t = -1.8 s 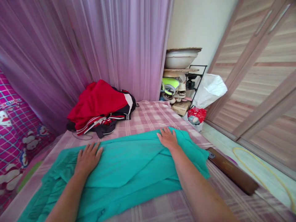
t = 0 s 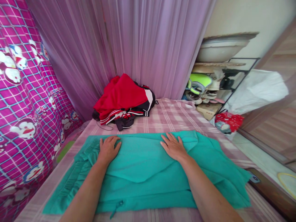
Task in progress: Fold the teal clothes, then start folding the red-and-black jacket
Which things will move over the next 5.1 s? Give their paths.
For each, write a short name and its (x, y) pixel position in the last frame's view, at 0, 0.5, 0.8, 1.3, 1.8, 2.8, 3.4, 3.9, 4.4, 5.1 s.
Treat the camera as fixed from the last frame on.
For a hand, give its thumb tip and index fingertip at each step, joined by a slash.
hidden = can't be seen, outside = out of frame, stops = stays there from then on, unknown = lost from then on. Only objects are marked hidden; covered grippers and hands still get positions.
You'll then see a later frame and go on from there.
teal jacket: (143, 171) (145, 169) (145, 169) (144, 171) (147, 171) (148, 172) (151, 171) (146, 168) (145, 169) (150, 167)
left hand: (119, 143)/(120, 140) (119, 142)/(120, 139) (119, 142)/(120, 139) (120, 143)/(120, 139) (120, 143)/(121, 140) (120, 143)/(119, 139) (121, 143)/(119, 139) (121, 142)/(120, 139) (127, 143)/(128, 138) (146, 185)/(142, 178)
right hand: (161, 142)/(161, 136) (181, 136)/(183, 132) (182, 135)/(184, 131) (158, 143)/(158, 137) (159, 143)/(159, 137) (160, 143)/(159, 138) (159, 143)/(159, 137) (153, 141)/(152, 132) (144, 153)/(142, 146) (167, 152)/(163, 147)

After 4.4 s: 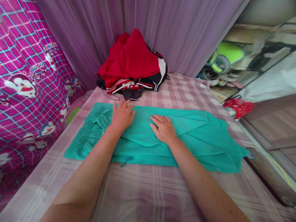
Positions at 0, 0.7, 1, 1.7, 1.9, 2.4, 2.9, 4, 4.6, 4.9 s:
teal jacket: (150, 137) (155, 135) (154, 134) (154, 136) (155, 137) (155, 136) (155, 137) (156, 135) (155, 136) (159, 136)
left hand: (135, 112)/(135, 109) (151, 148)/(147, 142) (150, 143)/(148, 139) (149, 141)/(147, 134) (147, 138)/(148, 133) (142, 134)/(150, 132) (143, 131)/(146, 131) (150, 139)/(153, 138) (144, 113)/(142, 110) (147, 139)/(146, 141)
right hand: (150, 124)/(149, 118) (173, 125)/(169, 121) (176, 128)/(171, 123) (173, 128)/(171, 129) (172, 127)/(171, 128) (175, 125)/(173, 126) (178, 125)/(174, 124) (182, 127)/(176, 128) (184, 125)/(182, 117) (190, 125)/(184, 117)

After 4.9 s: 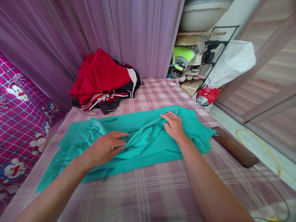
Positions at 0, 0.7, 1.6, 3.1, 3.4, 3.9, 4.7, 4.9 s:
left hand: (124, 146)/(125, 149) (134, 134)/(135, 132) (127, 126)/(126, 125) (128, 132)/(131, 132) (141, 121)/(139, 122) (143, 124)/(139, 131) (144, 132)/(143, 132) (141, 128)/(143, 131)
right hand: (165, 122)/(159, 116) (166, 120)/(166, 126) (151, 131)/(157, 138) (172, 115)/(171, 119) (174, 113)/(172, 118) (177, 114)/(175, 112) (156, 122)/(157, 116) (156, 122)/(157, 116)

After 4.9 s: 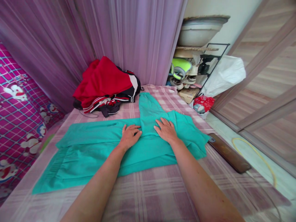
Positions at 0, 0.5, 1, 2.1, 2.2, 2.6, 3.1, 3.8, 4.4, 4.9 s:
teal jacket: (139, 147) (135, 148) (135, 148) (135, 150) (136, 148) (138, 145) (142, 139) (142, 144) (140, 143) (133, 142)
left hand: (141, 131)/(142, 135) (142, 131)/(142, 135) (140, 131)/(140, 135) (141, 132)/(140, 136) (141, 129)/(139, 134) (139, 110)/(138, 112) unknown
right hand: (155, 126)/(156, 120) (177, 121)/(177, 125) (170, 120)/(174, 115) (153, 127)/(153, 121) (153, 127)/(153, 121) (152, 128)/(152, 122) (151, 129)/(151, 122) (151, 129)/(152, 122) (154, 126)/(154, 120) (169, 126)/(168, 122)

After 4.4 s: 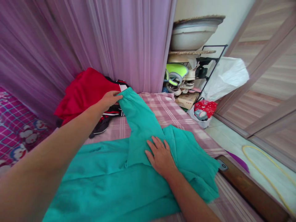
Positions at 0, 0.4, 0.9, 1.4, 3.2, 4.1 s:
teal jacket: (129, 176) (118, 180) (108, 197) (109, 191) (110, 182) (118, 171)
left hand: (126, 97)/(124, 94) (75, 82)/(72, 79) (41, 50)/(42, 46) (58, 50)/(59, 45) outside/(5, 168) unknown
right hand: (148, 150)/(148, 141) (166, 148)/(165, 141) (120, 158)/(119, 145) (137, 147)/(136, 138) (171, 138)/(164, 136) (165, 141)/(160, 140)

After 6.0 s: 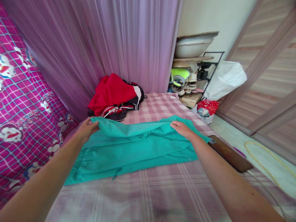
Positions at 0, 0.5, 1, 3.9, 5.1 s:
left hand: (99, 120)/(96, 118) (87, 89)/(86, 91) (122, 109)/(117, 105) (101, 129)/(102, 124) (154, 145)/(149, 140)
right hand: (169, 124)/(169, 128) (168, 125)/(166, 127) (169, 129)/(167, 129) (163, 132)/(160, 128) (164, 128)/(161, 127)

